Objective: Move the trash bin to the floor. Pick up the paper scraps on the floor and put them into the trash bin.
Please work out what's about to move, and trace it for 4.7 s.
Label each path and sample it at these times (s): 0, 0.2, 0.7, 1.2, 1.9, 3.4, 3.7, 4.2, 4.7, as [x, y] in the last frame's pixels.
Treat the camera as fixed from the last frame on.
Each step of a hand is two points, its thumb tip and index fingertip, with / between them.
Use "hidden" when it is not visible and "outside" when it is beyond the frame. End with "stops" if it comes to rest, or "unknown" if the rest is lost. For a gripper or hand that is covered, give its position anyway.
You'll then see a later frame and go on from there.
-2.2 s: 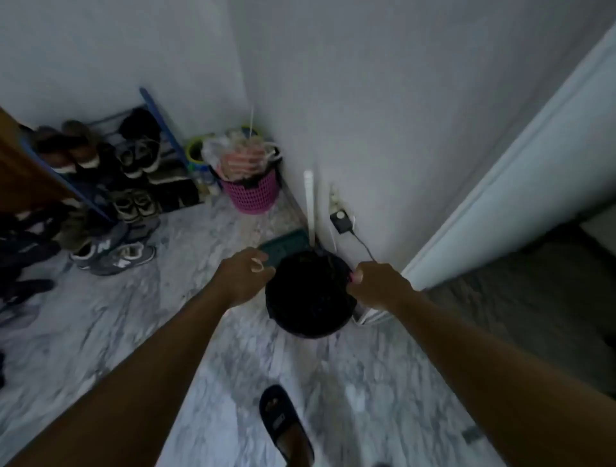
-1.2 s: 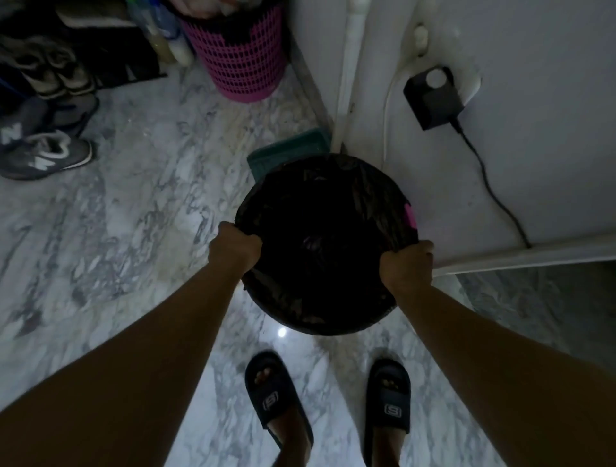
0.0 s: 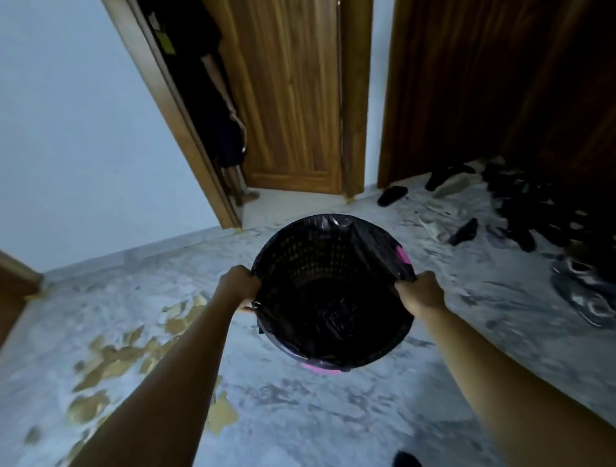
pink trash bin with black liner: [333, 292] [294, 283] [273, 261] [279, 279] [290, 295] [295, 274] stops
stack of large cardboard scraps: hidden hidden hidden hidden hidden [188, 419] [188, 419] [214, 423] [217, 421]
left hand: [254, 284]/[255, 294] [212, 271]/[216, 281] [216, 237]/[218, 244] [235, 249]/[232, 258] [248, 268]/[241, 270] outside outside outside outside
right hand: [399, 286]/[411, 285] [338, 254]/[352, 257] [302, 214]/[311, 218] [295, 240]/[300, 243] [290, 258]/[298, 249] [137, 419]/[125, 410] [175, 423]/[159, 420] [224, 424]/[205, 419] [224, 432]/[206, 413]

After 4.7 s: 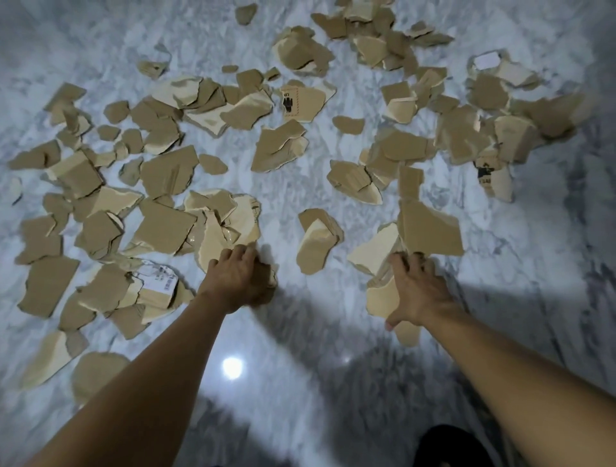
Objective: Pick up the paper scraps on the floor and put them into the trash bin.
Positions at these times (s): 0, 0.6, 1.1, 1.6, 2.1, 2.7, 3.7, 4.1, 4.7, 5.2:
handful of small cardboard scraps: [258, 281] [314, 241] [329, 239] [263, 264] [262, 253] [345, 300] [377, 313] [322, 263] [292, 262] [280, 260]
stack of large cardboard scraps: [387, 297] [384, 276] [384, 290] [337, 232] [310, 244] [410, 331] [400, 352] [414, 284] [393, 265] [405, 281]
left hand: [263, 287]/[253, 251] [309, 253]/[293, 253] [336, 261]/[320, 233] [261, 261]/[250, 263] [265, 251]/[228, 237] [340, 312]/[334, 302] [368, 316]/[379, 299] [324, 277]/[321, 245] [310, 272]/[295, 265] [285, 262]/[268, 252]
right hand: [382, 333]/[393, 267] [387, 288]/[375, 244] [392, 297]/[373, 260] [333, 229]/[364, 192] [302, 250]/[324, 222] [409, 339]/[422, 297] [406, 349]/[409, 318] [415, 286]/[430, 250] [390, 268]/[410, 235] [399, 286]/[423, 241]

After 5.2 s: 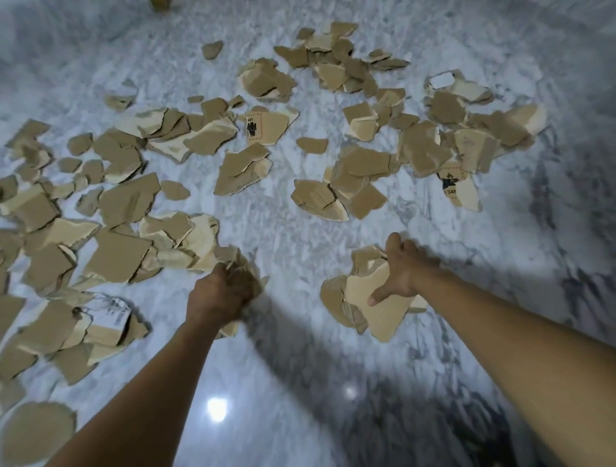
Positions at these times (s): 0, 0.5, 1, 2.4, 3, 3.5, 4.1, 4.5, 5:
handful of small cardboard scraps: [241, 284] [257, 277] [361, 297] [319, 215] [314, 216] [359, 206] [356, 195] [453, 128] outside
stack of large cardboard scraps: [375, 299] [397, 247] [428, 284] [359, 231] [383, 238] [448, 198] [436, 230] [485, 126] outside
left hand: [245, 285]/[229, 275] [276, 282]/[254, 246] [365, 310]/[360, 272] [314, 212]/[329, 183] [317, 210]/[313, 199] [366, 207]/[362, 178] [368, 201]/[359, 183] [470, 99]/[456, 113] outside
right hand: [367, 304]/[390, 255] [381, 256]/[403, 213] [413, 288]/[429, 262] [350, 223]/[359, 186] [373, 223]/[398, 198] [441, 186]/[490, 186] [433, 214]/[455, 204] [499, 113]/[493, 111] outside

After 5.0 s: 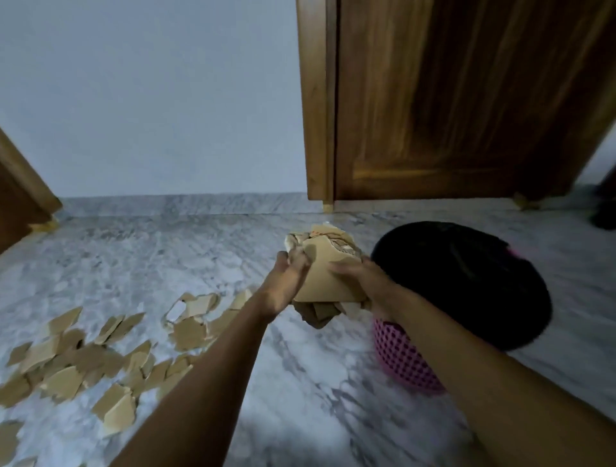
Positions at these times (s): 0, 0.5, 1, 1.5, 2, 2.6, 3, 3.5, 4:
handful of small cardboard scraps: [313, 274] [462, 252] [462, 315] hidden hidden hidden hidden hidden hidden
stack of large cardboard scraps: [327, 270] [476, 250] [468, 316] hidden hidden hidden hidden hidden hidden
handful of torn cardboard scraps: hidden hidden hidden outside outside outside outside outside [116, 458]
bunch of brown cardboard scraps: hidden hidden hidden [163, 445] [163, 445] outside [174, 436] outside outside
left hand: [304, 243]/[303, 257] [458, 238]/[450, 238] [427, 238]/[418, 242] [166, 342]/[166, 347] outside outside outside outside outside/[96, 455]
right hand: [325, 264]/[333, 257] [484, 244]/[484, 244] [453, 252]/[462, 266] [209, 335]/[223, 339] outside/[134, 439] outside/[146, 450] [159, 443]/[148, 428] outside/[172, 440] outside/[172, 446]

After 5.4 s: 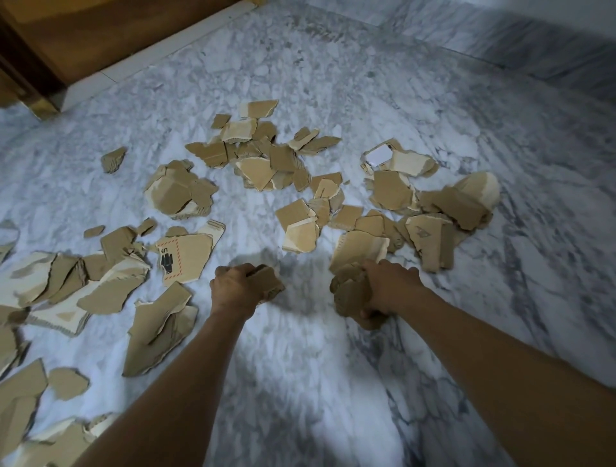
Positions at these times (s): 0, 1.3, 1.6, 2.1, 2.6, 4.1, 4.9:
handful of torn cardboard scraps: [264, 284] [301, 242] [298, 246] [373, 250] [367, 258] [371, 178] [360, 269]
bunch of brown cardboard scraps: [354, 294] [346, 276] [344, 281] [431, 251] [444, 273] [421, 273] [423, 285]
left hand: [259, 291]/[256, 278] [306, 246]/[290, 216] [297, 251]/[299, 235] [379, 253]/[372, 237] [370, 255]/[365, 228] [385, 178]/[380, 173] [353, 275]/[352, 246]
right hand: [361, 314]/[358, 261] [352, 265]/[351, 240] [350, 267]/[352, 255] [417, 237]/[450, 231] [439, 271]/[453, 261] [425, 283]/[436, 257] [434, 300]/[445, 264]

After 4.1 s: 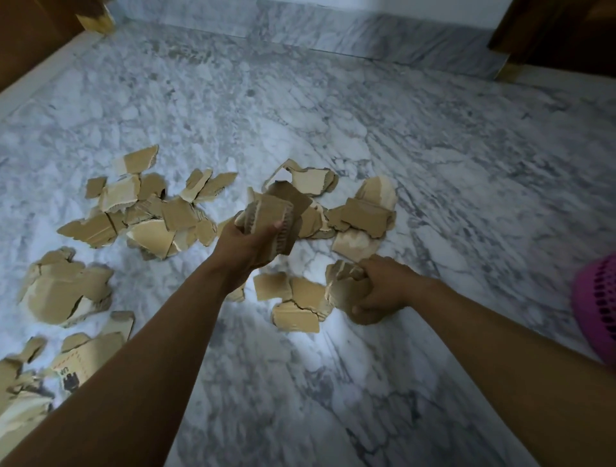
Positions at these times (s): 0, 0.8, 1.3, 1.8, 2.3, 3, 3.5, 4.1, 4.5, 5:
handful of torn cardboard scraps: [271, 221] [294, 306] [291, 299] [318, 309] [256, 305] [260, 294] [230, 312] [261, 309] [262, 276] [452, 115]
bunch of brown cardboard scraps: [350, 291] [357, 300] [359, 275] [357, 303] [347, 302] [340, 305] [335, 287] [324, 305] [323, 274] [493, 125]
left hand: [280, 226]/[277, 217] [284, 322]/[278, 289] [275, 312]/[289, 288] [304, 313]/[306, 289] [248, 324]/[253, 303] [264, 304]/[257, 293] [215, 333]/[219, 320] [253, 324]/[254, 313] [276, 277]/[275, 258] [475, 84]/[456, 94]
right hand: [352, 310]/[357, 276] [366, 320]/[368, 278] [368, 302]/[367, 269] [371, 324]/[363, 296] [349, 316]/[352, 284] [341, 321]/[346, 290] [331, 303]/[337, 278] [323, 317]/[334, 293] [311, 268]/[321, 257] [500, 126]/[481, 126]

